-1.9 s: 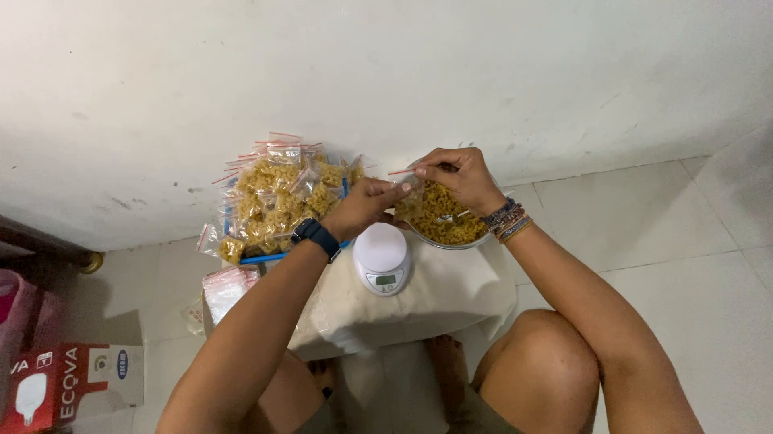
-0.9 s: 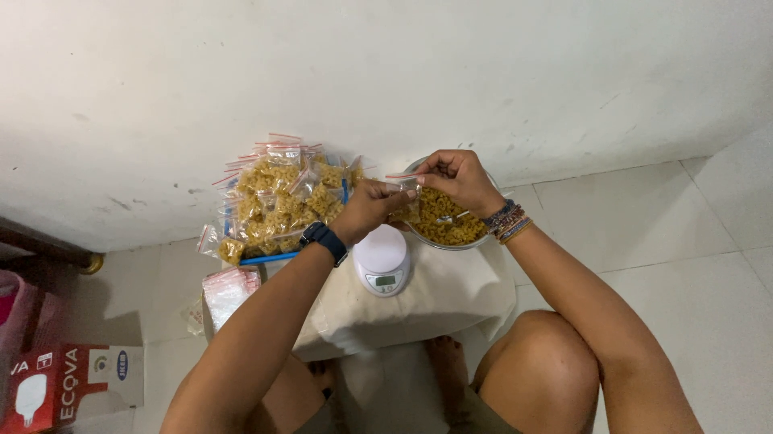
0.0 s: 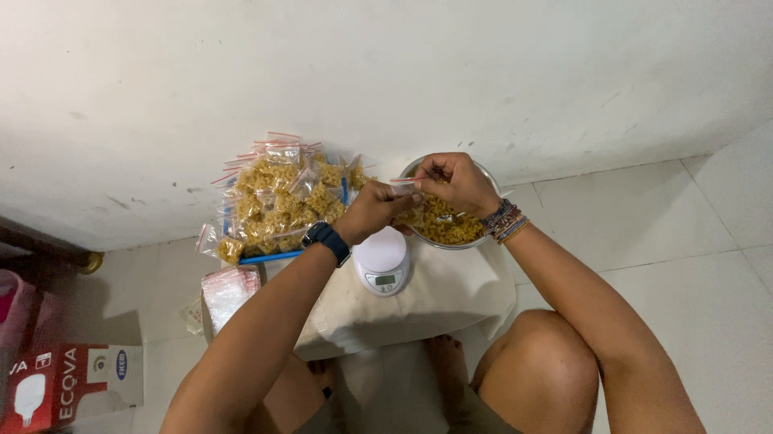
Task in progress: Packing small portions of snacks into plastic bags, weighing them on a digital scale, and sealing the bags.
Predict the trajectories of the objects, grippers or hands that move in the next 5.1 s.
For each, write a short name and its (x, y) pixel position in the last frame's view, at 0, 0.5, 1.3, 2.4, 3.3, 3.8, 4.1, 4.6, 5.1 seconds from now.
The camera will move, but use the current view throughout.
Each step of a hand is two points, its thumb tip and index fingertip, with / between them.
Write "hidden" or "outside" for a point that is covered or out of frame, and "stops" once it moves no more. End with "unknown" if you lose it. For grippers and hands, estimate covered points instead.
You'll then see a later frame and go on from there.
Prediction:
left hand: (414, 200)/(419, 199) (416, 203)/(422, 201) (416, 208)/(422, 208) (414, 195)/(419, 193) (306, 155)/(301, 127) (345, 174)/(331, 177) (340, 273)/(321, 260) (328, 265)/(324, 264) (330, 266)/(328, 269)
right hand: (419, 182)/(419, 184) (416, 183)/(416, 184) (409, 191)/(412, 193) (407, 174)/(410, 167) (418, 173)/(422, 156) stops

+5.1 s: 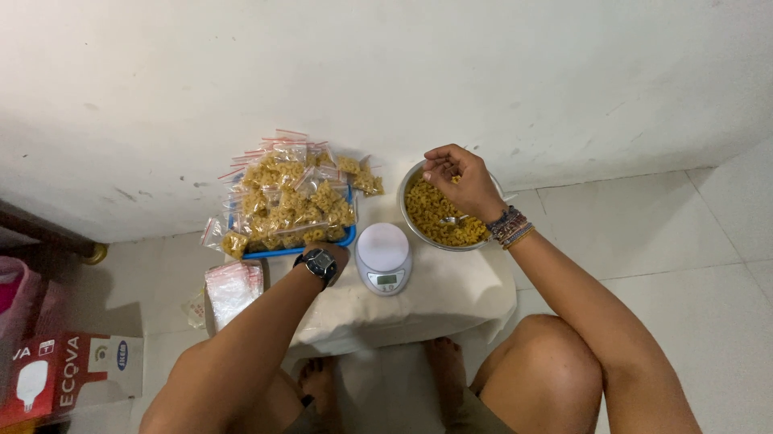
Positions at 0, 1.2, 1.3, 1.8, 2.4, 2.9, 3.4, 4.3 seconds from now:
left hand: (333, 261)/(331, 264) (414, 188)/(411, 183) (420, 190)/(413, 186) (432, 206)/(418, 200) (438, 214)/(431, 174) (434, 202)/(430, 177) (437, 196)/(430, 177) (435, 196)/(426, 175)
right hand: (427, 173)/(427, 158) (430, 185)/(433, 173) (430, 185)/(429, 165) (434, 194)/(437, 201) (438, 194)/(432, 190) (446, 172)/(443, 170) (478, 210)/(477, 212) (464, 210)/(472, 217)

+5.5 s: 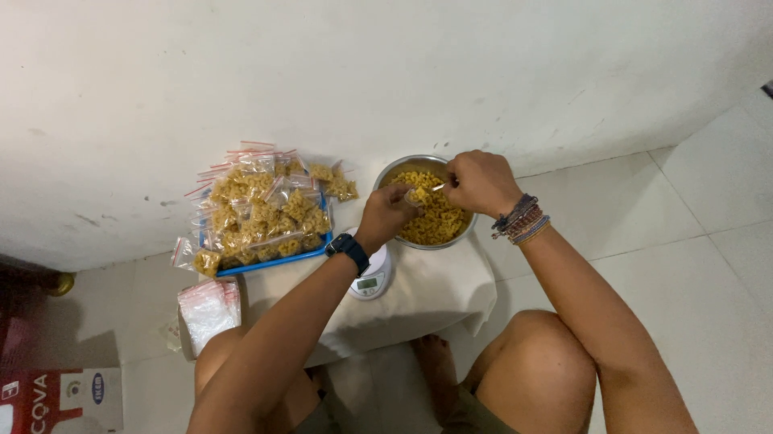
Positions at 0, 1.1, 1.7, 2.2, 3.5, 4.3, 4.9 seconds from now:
metal spoon: (438, 187) (440, 216) (448, 200) (445, 181) (434, 214) (452, 190) (431, 179)
right hand: (452, 181)/(459, 192) (449, 216)/(460, 220) (464, 190)/(467, 201) (462, 174)/(467, 186) (434, 215)/(448, 220) (473, 183)/(472, 192) (440, 172)/(448, 179)

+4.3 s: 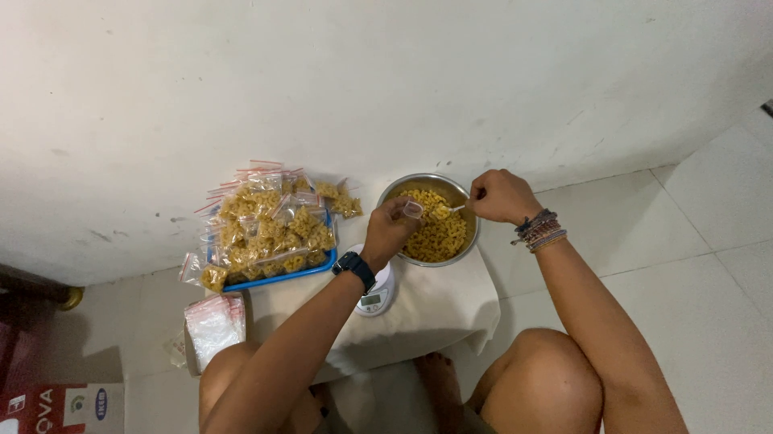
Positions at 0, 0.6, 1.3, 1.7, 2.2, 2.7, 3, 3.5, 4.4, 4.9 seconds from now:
metal spoon: (458, 207) (439, 197) (443, 238) (444, 235) (455, 202) (439, 196) (449, 182) (435, 230) (442, 238) (448, 245)
right hand: (479, 201)/(478, 209) (446, 190)/(454, 197) (462, 225)/(471, 227) (453, 226)/(464, 231) (475, 192)/(479, 202) (448, 190)/(456, 196) (468, 178)/(469, 182) (460, 220)/(467, 225) (424, 209)/(418, 206) (428, 201)/(428, 198)

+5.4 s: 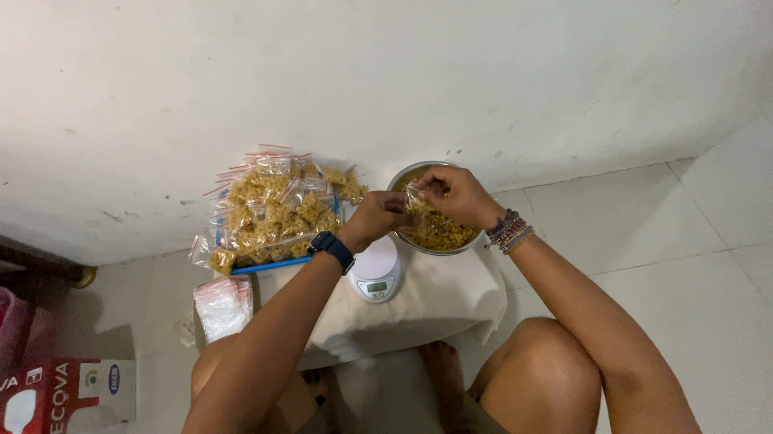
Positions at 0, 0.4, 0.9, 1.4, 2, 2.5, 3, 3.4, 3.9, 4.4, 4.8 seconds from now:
small clear zip bag with red strip: (417, 205) (384, 237) (374, 258) stops
left hand: (418, 223)/(417, 205) (388, 242)/(379, 231) (373, 260)/(367, 248) (364, 248)/(355, 230) (367, 242)/(359, 224) (368, 230)/(365, 216) (372, 229)/(371, 220) (377, 232)/(375, 222) (377, 235)/(374, 225) (377, 236)/(373, 229) (374, 237)/(369, 231)
right hand: (420, 194)/(421, 189) (389, 216)/(389, 214) (376, 231)/(375, 236) (370, 239)/(374, 239) (377, 237)/(379, 232) (402, 194)/(396, 186) (422, 190)/(416, 182) (430, 194)/(427, 186) stops

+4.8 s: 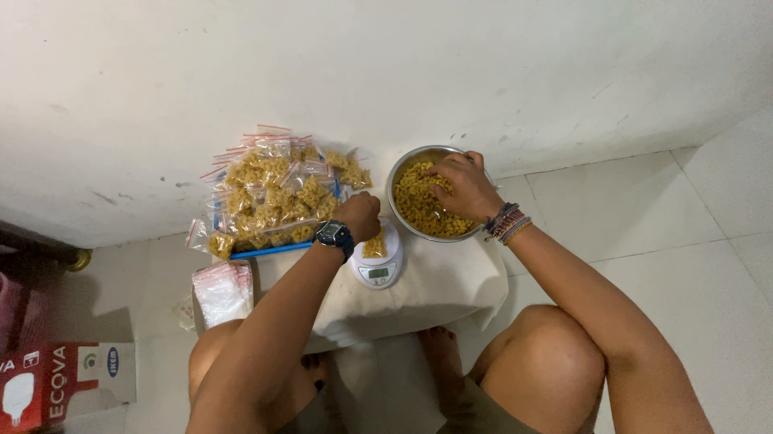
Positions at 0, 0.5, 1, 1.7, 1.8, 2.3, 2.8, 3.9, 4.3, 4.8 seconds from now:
small clear zip bag with red strip: (374, 245) (375, 245) (390, 220) (421, 191) (421, 188) (424, 185) (421, 180) (420, 189) stops
metal spoon: (441, 213) (441, 213) (441, 213) (441, 213) (441, 213) (441, 213) (441, 213) (438, 178) (440, 183) (446, 174)
left hand: (374, 222)/(369, 216) (370, 223)/(366, 220) (381, 207)/(380, 209) (434, 209)/(419, 164) (433, 209)/(416, 155) (438, 197)/(425, 166) (427, 188)/(417, 167) (430, 198)/(419, 177) (429, 200)/(419, 176) (425, 197)/(413, 177)
right hand: (434, 183)/(427, 173) (435, 184)/(428, 174) (413, 195)/(416, 192) (429, 186)/(425, 181) (431, 180)/(425, 177) (440, 174)/(428, 176) (452, 175)/(447, 173) (447, 168)/(457, 174) (448, 174)/(457, 183) (459, 168)/(467, 178)

